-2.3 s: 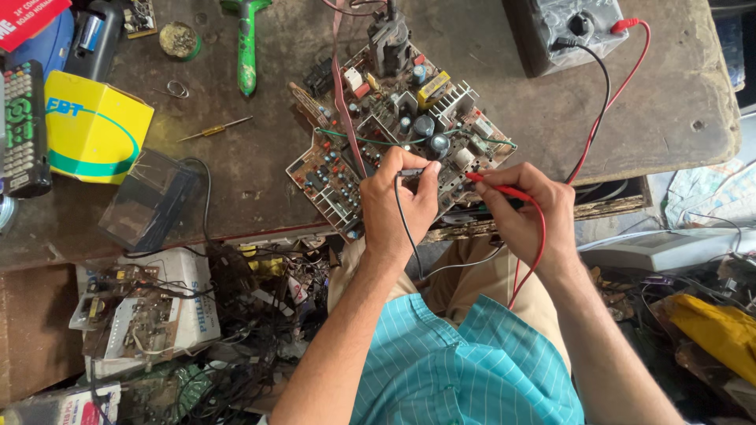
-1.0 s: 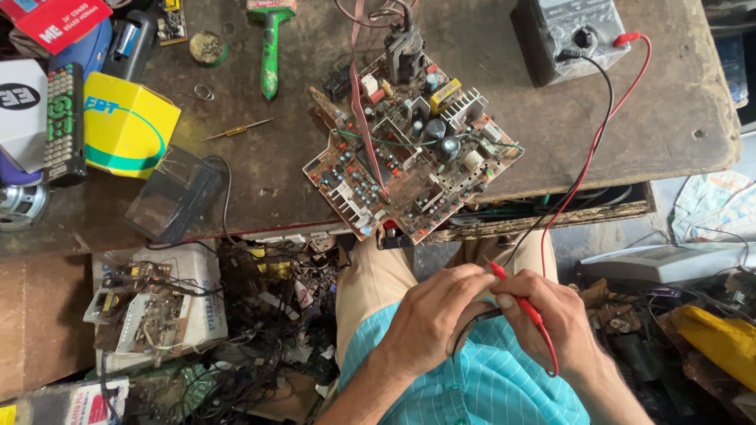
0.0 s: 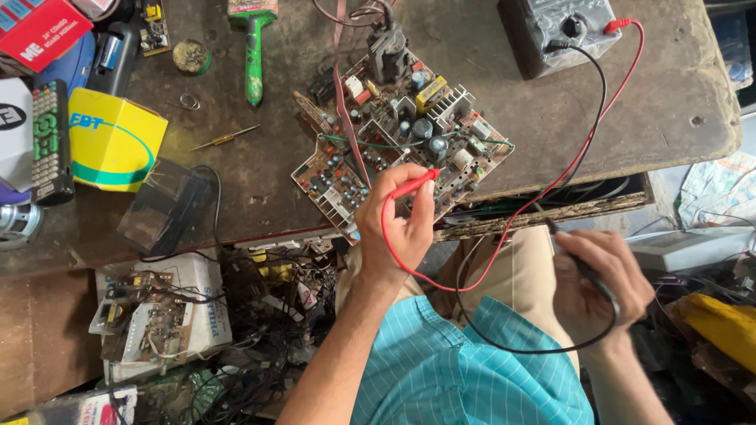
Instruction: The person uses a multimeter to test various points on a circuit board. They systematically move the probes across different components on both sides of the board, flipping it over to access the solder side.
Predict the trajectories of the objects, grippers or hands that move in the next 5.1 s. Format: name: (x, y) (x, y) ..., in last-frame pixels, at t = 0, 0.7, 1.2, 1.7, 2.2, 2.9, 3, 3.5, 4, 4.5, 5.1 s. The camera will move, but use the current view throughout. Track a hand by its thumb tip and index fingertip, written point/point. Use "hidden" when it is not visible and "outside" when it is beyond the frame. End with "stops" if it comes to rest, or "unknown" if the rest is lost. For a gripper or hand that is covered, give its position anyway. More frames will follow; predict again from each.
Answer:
black multimeter probe: (574, 253) (511, 231) (500, 190) (494, 181) (497, 178) (489, 196) (492, 196) (487, 200) (491, 188) (489, 190) (500, 183)
right hand: (560, 242)/(569, 232) (502, 232)/(511, 219) (488, 187)/(493, 181) (479, 181)/(497, 172) (483, 181)/(500, 168) (478, 197)/(488, 188) (482, 200)/(492, 191) (478, 202)/(491, 195) (483, 188)/(491, 180) (482, 192)/(489, 184) (492, 187)/(499, 177)

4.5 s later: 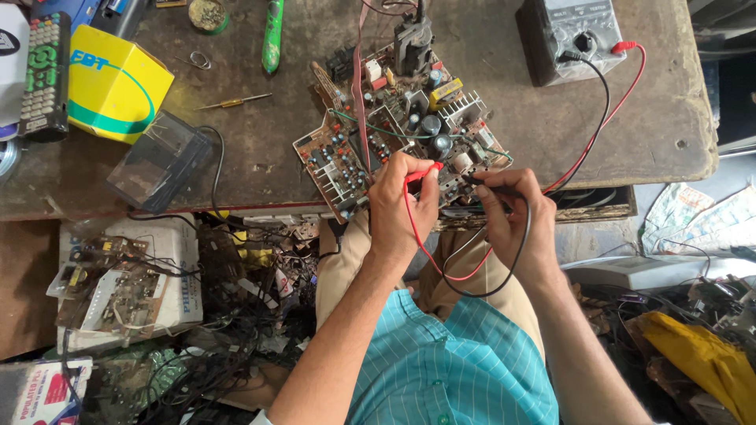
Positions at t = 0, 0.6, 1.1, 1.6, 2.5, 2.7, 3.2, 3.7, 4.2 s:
red multimeter probe: (424, 172) (425, 173) (425, 175) (373, 254) (373, 335) (384, 340) (315, 307) (385, 180) (389, 176)
black multimeter probe: (490, 187) (500, 182) (532, 195) (631, 271) (588, 331) (597, 362) (497, 323) (487, 292) (487, 290)
left hand: (433, 171)/(424, 168) (433, 170)/(422, 170) (435, 171)/(422, 170) (376, 269)/(360, 269) (385, 313)/(382, 310) (401, 316)/(401, 314) (340, 282)/(331, 276) (398, 185)/(388, 164) (399, 184)/(391, 173)
right hand: (483, 188)/(491, 181) (492, 185)/(500, 176) (522, 195)/(525, 188) (640, 277)/(645, 285) (570, 331)/(575, 322) (584, 354)/(600, 356) (483, 316)/(489, 306) (479, 299)/(482, 285) (473, 292)/(474, 275)

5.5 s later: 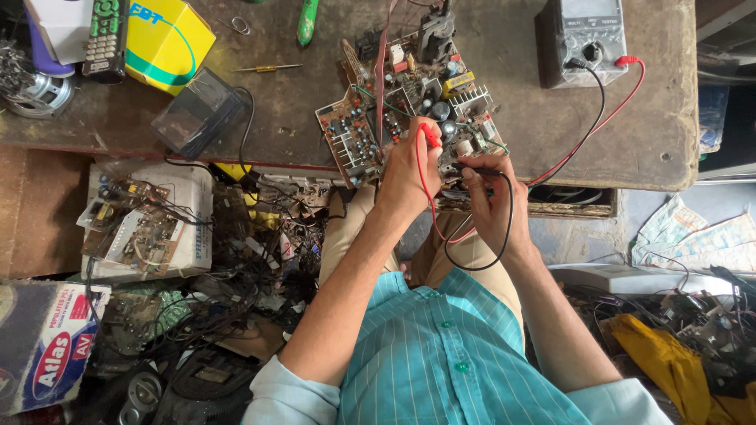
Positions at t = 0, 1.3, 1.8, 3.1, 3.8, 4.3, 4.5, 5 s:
red multimeter probe: (431, 136) (430, 135) (433, 136) (432, 137) (431, 137) (430, 139) (431, 139) (458, 251)
black multimeter probe: (481, 170) (485, 169) (483, 166) (471, 181) (468, 188) (467, 192) (468, 191) (500, 230)
left hand: (435, 149)/(433, 132) (435, 148)/(435, 132) (438, 147)/(437, 133) (438, 146)/(436, 136) (439, 144)/(435, 135) (438, 144)/(434, 137) (439, 145)/(435, 136) (464, 248)/(462, 236)
right hand: (467, 171)/(470, 160) (470, 170)/(474, 161) (467, 166)/(475, 159) (456, 175)/(469, 175) (453, 186)/(467, 186) (454, 187)/(467, 186) (455, 186)/(467, 184) (486, 218)/(482, 206)

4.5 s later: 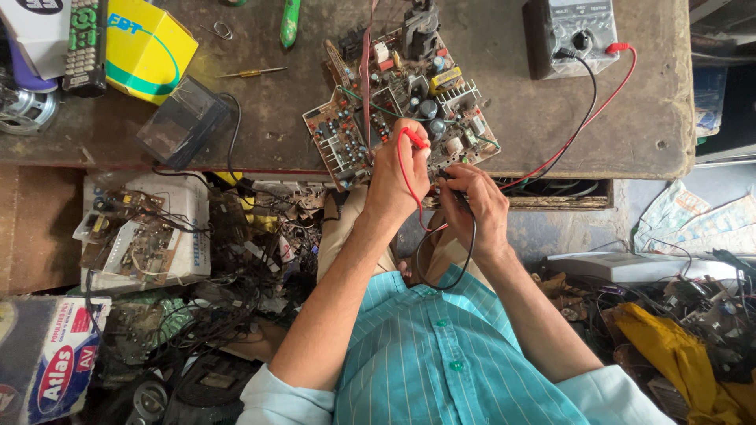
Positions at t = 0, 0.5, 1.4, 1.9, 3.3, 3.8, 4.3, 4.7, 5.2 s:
red multimeter probe: (416, 138) (447, 250) (495, 230) (498, 257) (461, 219) (467, 189) (469, 190) (468, 247) (463, 220)
black multimeter probe: (455, 189) (488, 227) (380, 227) (372, 225) (391, 208) (397, 207) (396, 210) (386, 208) (392, 196)
left hand: (424, 144)/(419, 135) (453, 247)/(449, 235) (391, 223)/(385, 214) (383, 223)/(379, 216) (403, 211)/(399, 201) (407, 210)/(404, 200) (407, 213)/(403, 201) (398, 208)/(394, 198) (405, 195)/(402, 184)
right hand: (443, 185)/(453, 182) (473, 216)/(469, 204) (514, 236)/(509, 218) (486, 249)/(490, 241) (442, 222)/(437, 212) (424, 194)/(443, 183) (433, 195)/(444, 184) (467, 250)/(455, 225) (452, 221)/(450, 208)

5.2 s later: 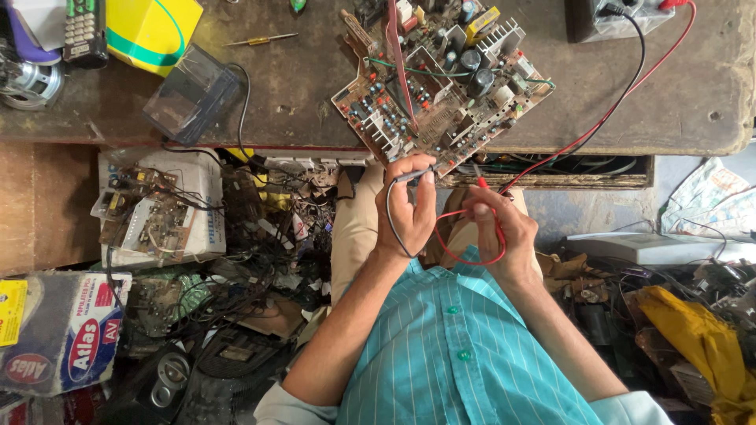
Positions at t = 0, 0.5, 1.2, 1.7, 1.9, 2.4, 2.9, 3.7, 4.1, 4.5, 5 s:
red multimeter probe: (489, 201) (515, 226) (537, 238) (497, 210) (484, 216) (486, 211) (504, 222) (550, 234) (557, 229) stops
black multimeter probe: (413, 175) (494, 225) (510, 239) (477, 203) (468, 210) (469, 210) (486, 221) (529, 232) (536, 224) stops
circuit board: (441, 85) (441, 85) (441, 85) (441, 85) (441, 85) (441, 85) (441, 85) outside outside outside outside
left hand: (428, 174)/(424, 162) (476, 238)/(477, 213) (443, 177)/(430, 169) (443, 178)/(445, 183) (444, 180)/(446, 185) (442, 184)/(443, 188) (443, 189)/(430, 187) (436, 67)/(439, 61) outside outside outside
right hand: (477, 203)/(475, 188) (489, 228)/(497, 214) (505, 236)/(521, 237) (471, 214)/(478, 205) (463, 219)/(470, 211) (461, 225)/(465, 214) (477, 225)/(484, 222) (519, 231)/(531, 229) (526, 228)/(538, 226) stops

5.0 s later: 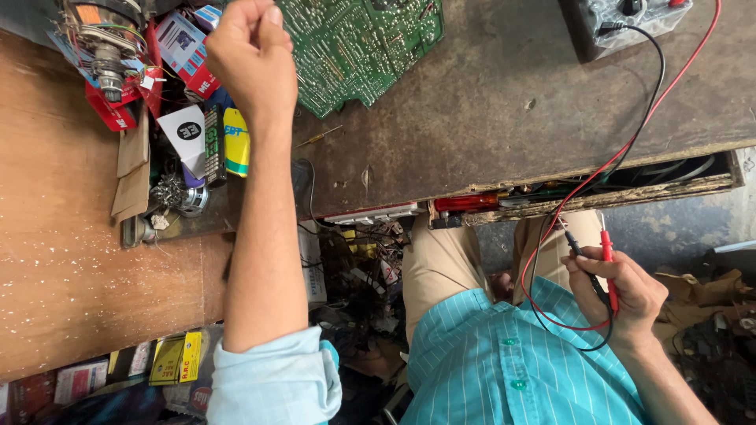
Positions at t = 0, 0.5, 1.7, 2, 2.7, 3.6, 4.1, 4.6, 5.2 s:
red multimeter probe: (610, 264) (608, 264) (635, 262) (636, 262) (627, 261) stops
black multimeter probe: (584, 261) (582, 261) (606, 257) (607, 257) (598, 258) stops
circuit board: (354, 45) (351, 44) (455, 128) (459, 129) (459, 129) (459, 129) (464, 128) (441, 134) (443, 132)
left hand: (271, 6)/(274, 11) (271, 0)/(274, 8) (461, 215)/(462, 205) (464, 220)/(465, 210) (463, 219)/(473, 199) (475, 223)/(467, 209) (468, 217)/(459, 205) (429, 213)/(423, 205) (430, 213)/(424, 210)
right hand: (572, 264)/(584, 263) (572, 263)/(583, 262) (594, 254)/(607, 263) stops

